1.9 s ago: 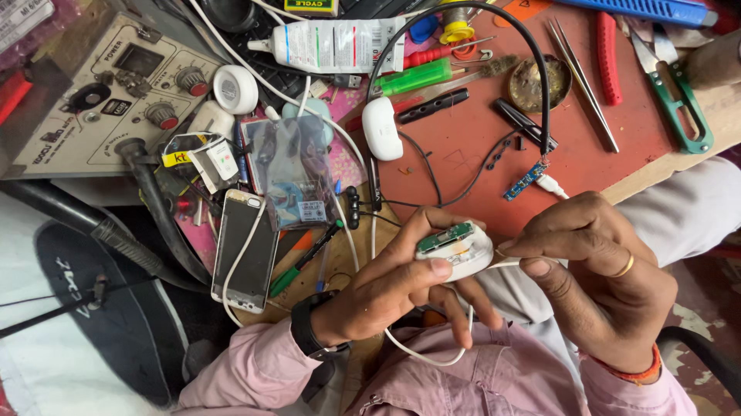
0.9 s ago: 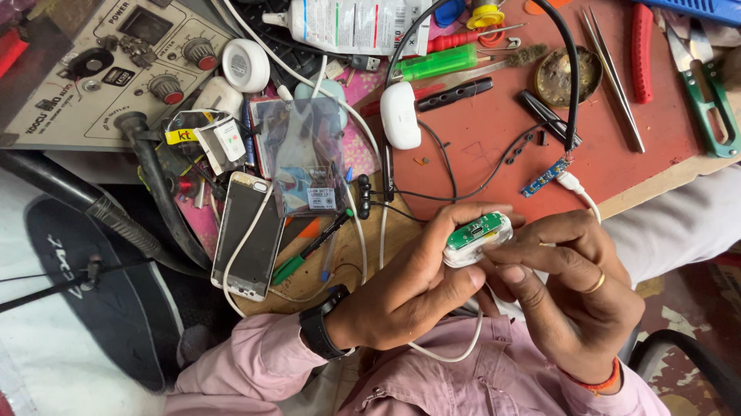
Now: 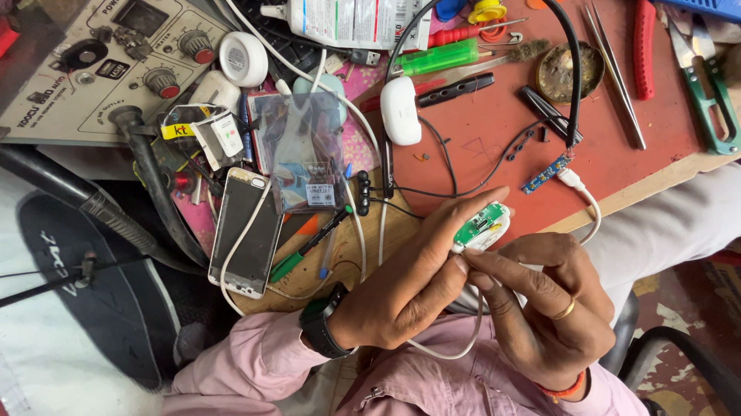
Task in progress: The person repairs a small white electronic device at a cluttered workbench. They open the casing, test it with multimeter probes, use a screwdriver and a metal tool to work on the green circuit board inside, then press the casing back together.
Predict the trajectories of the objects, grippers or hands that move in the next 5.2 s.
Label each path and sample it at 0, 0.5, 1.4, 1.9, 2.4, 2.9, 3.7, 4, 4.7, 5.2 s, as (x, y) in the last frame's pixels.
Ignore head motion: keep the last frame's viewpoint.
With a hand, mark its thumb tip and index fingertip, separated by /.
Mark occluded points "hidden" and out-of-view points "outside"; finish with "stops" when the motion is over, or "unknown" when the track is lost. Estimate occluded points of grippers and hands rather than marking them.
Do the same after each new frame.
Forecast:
white earbud case with green circuit board: (482, 230) (483, 230) (482, 236) (482, 233) (485, 236) (481, 243) (481, 224) (485, 236) (489, 225) (500, 227)
left hand: (462, 265)/(482, 198) (460, 257)/(486, 199) (467, 297)/(505, 205) (475, 252)/(507, 207) (484, 256)/(505, 213) (484, 261)/(513, 217) (482, 240)/(504, 187) (476, 252)/(513, 188) (485, 247)/(528, 198) (498, 246)/(525, 195)
right hand: (475, 266)/(489, 246) (500, 263)/(525, 250) (506, 255)/(522, 244) (505, 248)/(528, 236) (507, 250)/(557, 223) (561, 238)/(604, 227) (577, 239)/(600, 226) (511, 264)/(535, 218) (519, 247)/(535, 223) (687, 152)/(710, 146)

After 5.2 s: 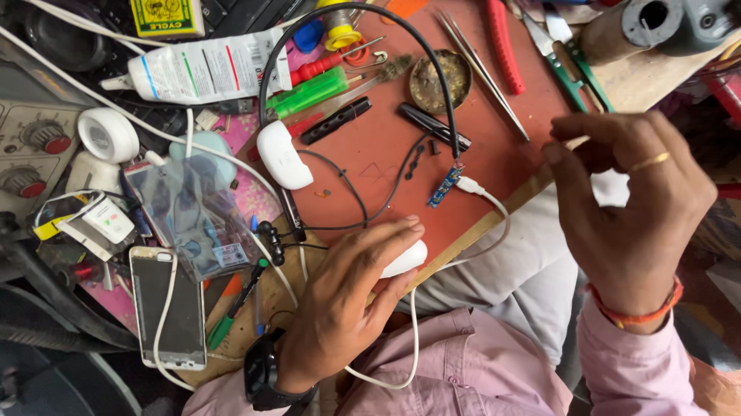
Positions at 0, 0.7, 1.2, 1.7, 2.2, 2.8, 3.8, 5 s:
white earbud case with green circuit board: (404, 257) (396, 243) (396, 242) (406, 255) (403, 259) (402, 255) (407, 258) (430, 279)
green-handled thread snips: (567, 67) (542, 174) (528, 235) (510, 255) (475, 287) (474, 294) (528, 260) (524, 255)
left hand: (412, 272)/(415, 223) (401, 268)/(407, 222) (401, 266)/(407, 220) (416, 280)/(404, 235) (416, 278)/(405, 240) (415, 278)/(402, 240) (419, 284)/(408, 241) (433, 307)/(437, 265)
right hand: (561, 143)/(576, 136) (659, 198)/(650, 185) (560, 240)/(581, 220) (497, 254)/(479, 245) (436, 275)/(454, 258) (438, 287)/(450, 267) (585, 251)/(571, 239) (545, 235)/(563, 224)

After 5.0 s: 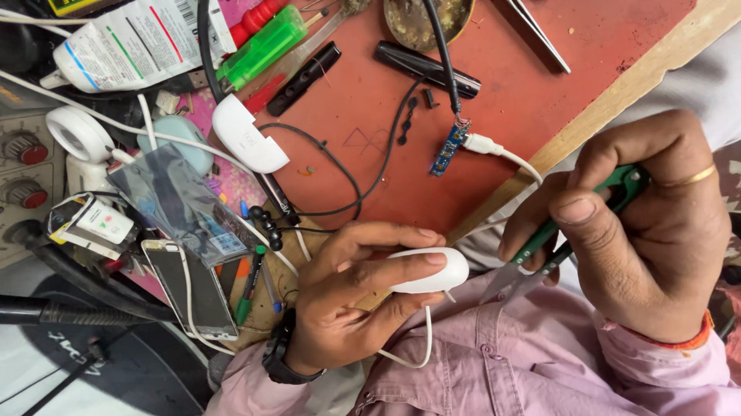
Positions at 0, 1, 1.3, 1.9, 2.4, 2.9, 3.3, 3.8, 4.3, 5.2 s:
white earbud case with green circuit board: (431, 270) (435, 280) (427, 278) (424, 276) (421, 260) (419, 259) (419, 255) (399, 230) (389, 224) (388, 224)
green-handled thread snips: (556, 233) (547, 250) (567, 242) (515, 302) (550, 294) (547, 284) (542, 275) (636, 274) (639, 221) (652, 25)
left hand: (439, 298)/(434, 258) (444, 308)/(444, 264) (442, 304)/(430, 265) (431, 313)/(427, 256) (414, 301)/(424, 253) (413, 286)/(427, 251) (404, 279)/(426, 255) (392, 261)/(396, 211) (387, 249)/(369, 200) (376, 251)/(355, 203)
right hand: (586, 209)/(617, 188) (567, 240)/(597, 208) (540, 248)/(544, 215) (499, 295)/(483, 272) (466, 288)/(492, 250) (462, 278)/(484, 246) (458, 272)/(474, 248) (591, 234)/(561, 233) (674, 235)/(638, 219) (653, 92)/(650, 55)

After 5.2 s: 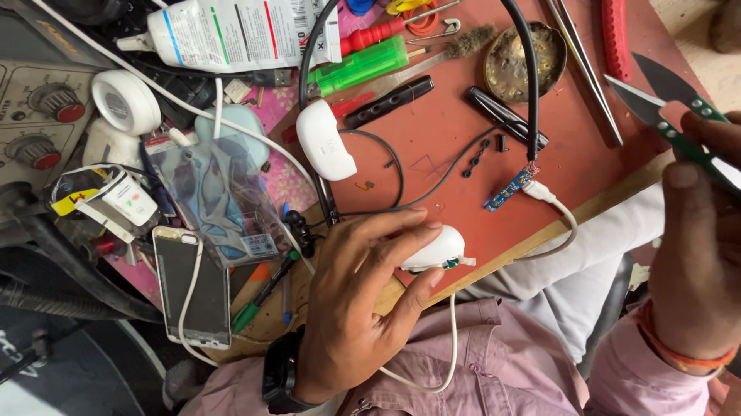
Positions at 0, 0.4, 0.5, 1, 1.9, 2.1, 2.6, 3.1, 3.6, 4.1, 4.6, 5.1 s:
green-handled thread snips: (685, 125) (648, 107) (635, 109) stops
red multimeter probe: hidden hidden hidden hidden hidden hidden hidden (612, 412) (581, 348) (556, 293) stops
black multimeter probe: hidden hidden hidden hidden hidden hidden hidden (535, 376) (394, 354) (369, 359) (397, 357) (402, 344)
left hand: (436, 272)/(432, 224) (436, 276)/(430, 234) (441, 278)/(434, 242) (407, 300)/(398, 307) (403, 322)/(397, 325) (398, 321)/(394, 326) (461, 371)/(471, 331) (453, 358)/(459, 329) (418, 323)/(412, 300) (438, 334)/(434, 301) (440, 322)/(439, 292) (451, 307)/(440, 288)
right hand: (689, 176)/(690, 147) (636, 139)/(653, 123) (630, 136)/(660, 125) outside (676, 225)/(687, 227) (679, 234)/(690, 240) outside/(727, 289) (500, 357)/(505, 312) (585, 397)/(603, 356) (514, 295)/(529, 268) (518, 296)/(535, 277) (512, 291)/(526, 273)

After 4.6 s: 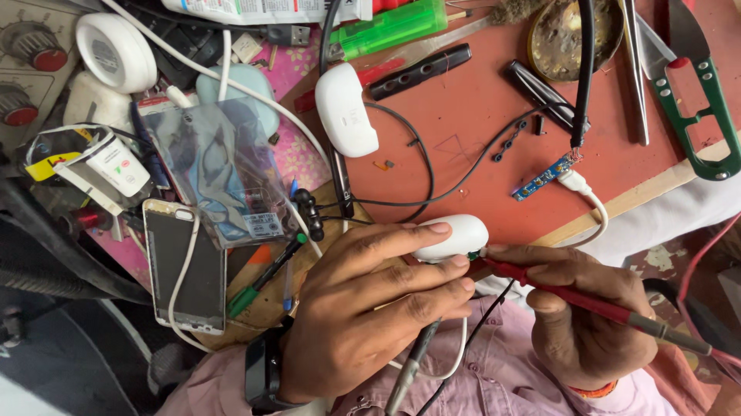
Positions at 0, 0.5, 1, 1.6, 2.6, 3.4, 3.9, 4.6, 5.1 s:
white earbud case with green circuit board: (452, 237) (452, 237) (450, 237) (451, 236) (451, 237) (452, 236) (440, 235) (431, 232) (429, 230)
red multimeter probe: (585, 300) (587, 295) (588, 291) (586, 289) (580, 285) (557, 277) (567, 275) stops
black multimeter probe: (417, 352) (423, 338) (420, 329) (423, 328) (425, 330) (422, 333) (415, 313) (406, 300) (401, 297)
left hand: (463, 316)/(467, 284) (475, 301)/(467, 279) (473, 307)/(471, 270) (473, 302)/(472, 276) (476, 302)/(475, 275) (474, 300)/(474, 276) (452, 296)/(464, 276) (440, 290)/(450, 273) (434, 290)/(447, 273)
right hand: (543, 291)/(560, 272) (540, 286)/(553, 267) (540, 285)/(554, 265) (534, 278)/(554, 258) (528, 272)/(550, 253) (514, 270)/(534, 252) (522, 279)/(532, 260) stops

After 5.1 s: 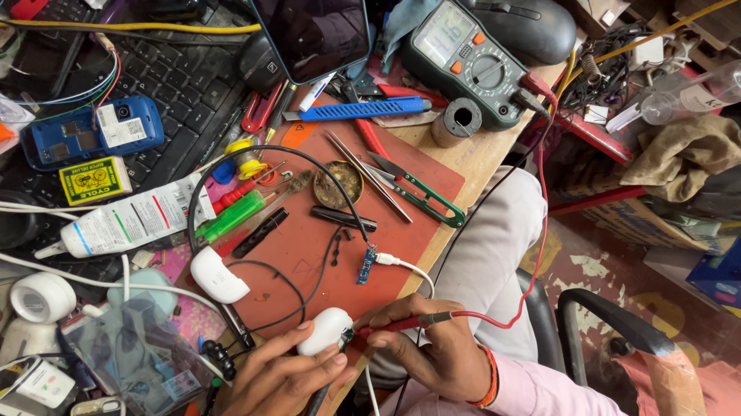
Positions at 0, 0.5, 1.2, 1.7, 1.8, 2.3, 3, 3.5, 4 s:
white earbud case with green circuit board: (325, 332) (325, 332) (324, 334) (324, 334) (324, 334) (330, 332) (333, 347) (337, 339) (336, 337)
red multimeter probe: (403, 324) (405, 323) (466, 358) (458, 363) (457, 364) (517, 321) hidden hidden hidden
black multimeter probe: (316, 399) (314, 402) outside outside (423, 414) (449, 309) (428, 310) stops
left hand: (347, 380)/(342, 360) (351, 375)/(342, 352) outside outside (353, 413)/(353, 386) (338, 349)/(308, 314) (331, 377)/(319, 309) (355, 381)/(319, 310) (352, 376)/(319, 307)
right hand: (377, 342)/(378, 323) (375, 341)/(378, 321) (443, 361)/(442, 345) (459, 415)/(441, 396) (497, 392)/(482, 389) (497, 316)/(500, 306) (438, 367)/(441, 348) (358, 371)/(360, 332) (355, 373)/(356, 329)

